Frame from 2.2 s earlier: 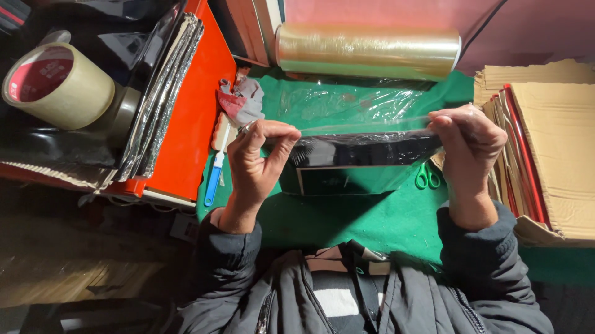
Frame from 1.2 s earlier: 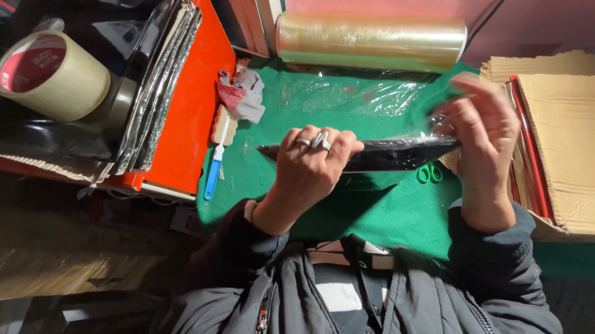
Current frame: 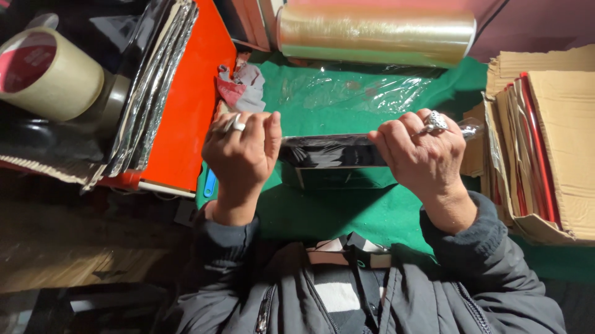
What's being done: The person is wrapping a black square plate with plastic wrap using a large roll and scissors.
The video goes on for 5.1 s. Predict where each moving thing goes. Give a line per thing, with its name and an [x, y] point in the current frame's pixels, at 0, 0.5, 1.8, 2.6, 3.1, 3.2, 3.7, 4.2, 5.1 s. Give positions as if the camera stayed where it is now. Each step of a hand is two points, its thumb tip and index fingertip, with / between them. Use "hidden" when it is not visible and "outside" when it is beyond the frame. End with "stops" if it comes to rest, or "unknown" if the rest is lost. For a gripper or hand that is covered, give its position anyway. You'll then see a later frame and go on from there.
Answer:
black square plate in plastic wrap: [344, 160] [362, 160] [366, 155] [369, 159] [367, 157] [369, 157] [368, 157] [367, 157] [358, 155]
left hand: [287, 115]/[275, 129] [340, 129]/[309, 142] [335, 120]/[310, 134] [338, 124]/[312, 138] [337, 123]/[312, 136] [337, 122]/[312, 137] [337, 122]/[312, 138] [337, 121]/[312, 137] [279, 126]/[272, 139]
right hand: [371, 129]/[393, 142] [389, 123]/[416, 140] [433, 194]/[492, 142] [493, 130]/[466, 100] [476, 134]/[462, 125] [479, 134]/[455, 130] [482, 128]/[456, 131] [476, 131]/[446, 136] [433, 145]/[446, 134]

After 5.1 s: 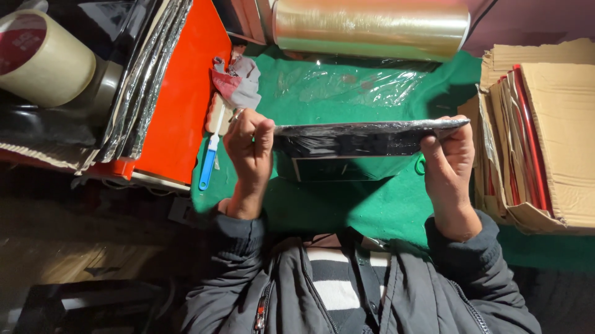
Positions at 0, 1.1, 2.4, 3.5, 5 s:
black square plate in plastic wrap: [353, 148] [351, 184] [351, 162] [350, 168] [345, 169]
left hand: [276, 121]/[269, 134] [259, 152]/[298, 158] [286, 171]/[286, 157] [304, 147]/[299, 142] [296, 142]/[306, 135]
right hand: [428, 138]/[440, 127] [396, 233]/[402, 224] [412, 182]/[413, 162] [427, 152]/[429, 150] [451, 133]/[449, 134]

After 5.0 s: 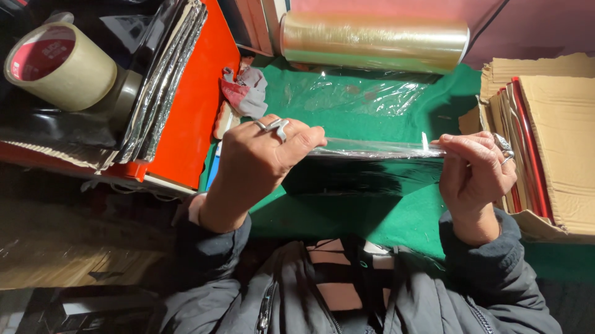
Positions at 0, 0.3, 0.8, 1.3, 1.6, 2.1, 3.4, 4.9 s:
left hand: [306, 142]/[315, 135] [286, 133]/[293, 123] [318, 158]/[319, 145] [324, 153]/[319, 143] [342, 159]/[336, 150] [340, 155]/[335, 145] [341, 155]/[334, 146] [336, 160]/[332, 148]
right hand: [452, 137]/[450, 138] [462, 135]/[458, 136] [458, 130]/[455, 132] [458, 133]/[454, 132] [458, 132]/[454, 132] [402, 169]/[399, 168] [354, 172]/[339, 125] [445, 185]/[452, 110]

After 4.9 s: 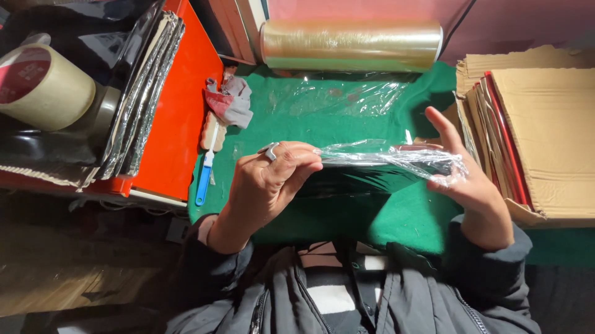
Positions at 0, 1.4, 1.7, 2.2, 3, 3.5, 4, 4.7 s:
left hand: [319, 167]/[314, 156] [320, 168]/[314, 158] [322, 170]/[315, 160] [322, 175]/[315, 165] [320, 171]/[314, 161] [311, 167]/[315, 156] [342, 167]/[348, 148] [348, 157]/[349, 150]
right hand: [428, 185]/[430, 111] [434, 191]/[507, 98] [430, 194]/[443, 96] [523, 160]/[395, 150] [419, 161]/[425, 153] [434, 154]/[444, 145] [434, 150]/[444, 146] [433, 155]/[441, 148]

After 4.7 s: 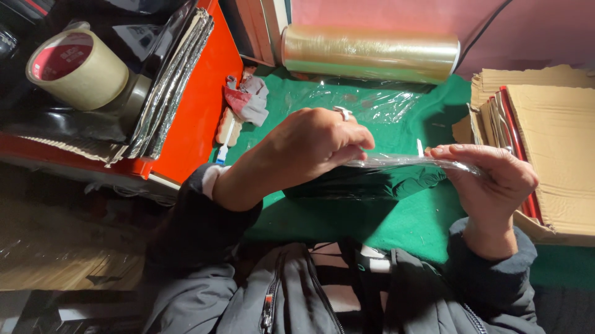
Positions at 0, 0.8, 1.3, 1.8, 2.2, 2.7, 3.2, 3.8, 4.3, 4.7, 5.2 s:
left hand: [364, 153]/[365, 146] [312, 147]/[315, 138] [293, 152]/[300, 152] [279, 152]/[269, 153] [280, 175]/[265, 172] [271, 174]/[245, 174] [281, 193]/[278, 189] [277, 188]/[256, 176] [283, 226]/[288, 142] [308, 185]/[310, 173] [299, 180]/[304, 174]
right hand: [446, 160]/[454, 154] [447, 155]/[462, 147] [450, 152]/[464, 146] [452, 154]/[466, 147] [454, 170]/[471, 160] [457, 174]/[473, 164] [461, 174]/[477, 167] [459, 180]/[477, 170] [457, 176]/[473, 169] [459, 172]/[479, 164] [452, 187]/[489, 126]

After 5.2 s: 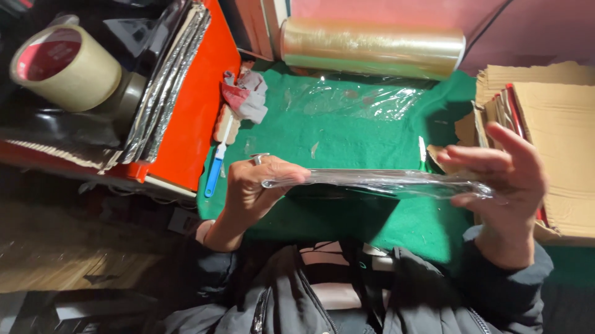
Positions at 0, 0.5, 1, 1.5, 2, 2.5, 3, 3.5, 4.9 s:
left hand: [297, 183]/[301, 177] [294, 182]/[297, 174] [296, 182]/[297, 174] [292, 178]/[288, 181] [293, 171]/[295, 168] [285, 167]/[297, 173] [276, 159]/[294, 173] [292, 162]/[295, 161] [289, 167]/[293, 166]
right hand: [455, 192]/[494, 129] [431, 188]/[429, 172] [443, 180]/[445, 173] [454, 173]/[450, 172] [457, 161]/[459, 165] [457, 156]/[462, 152] [452, 149]/[453, 165] [455, 155]/[450, 164] [421, 169]/[438, 169]

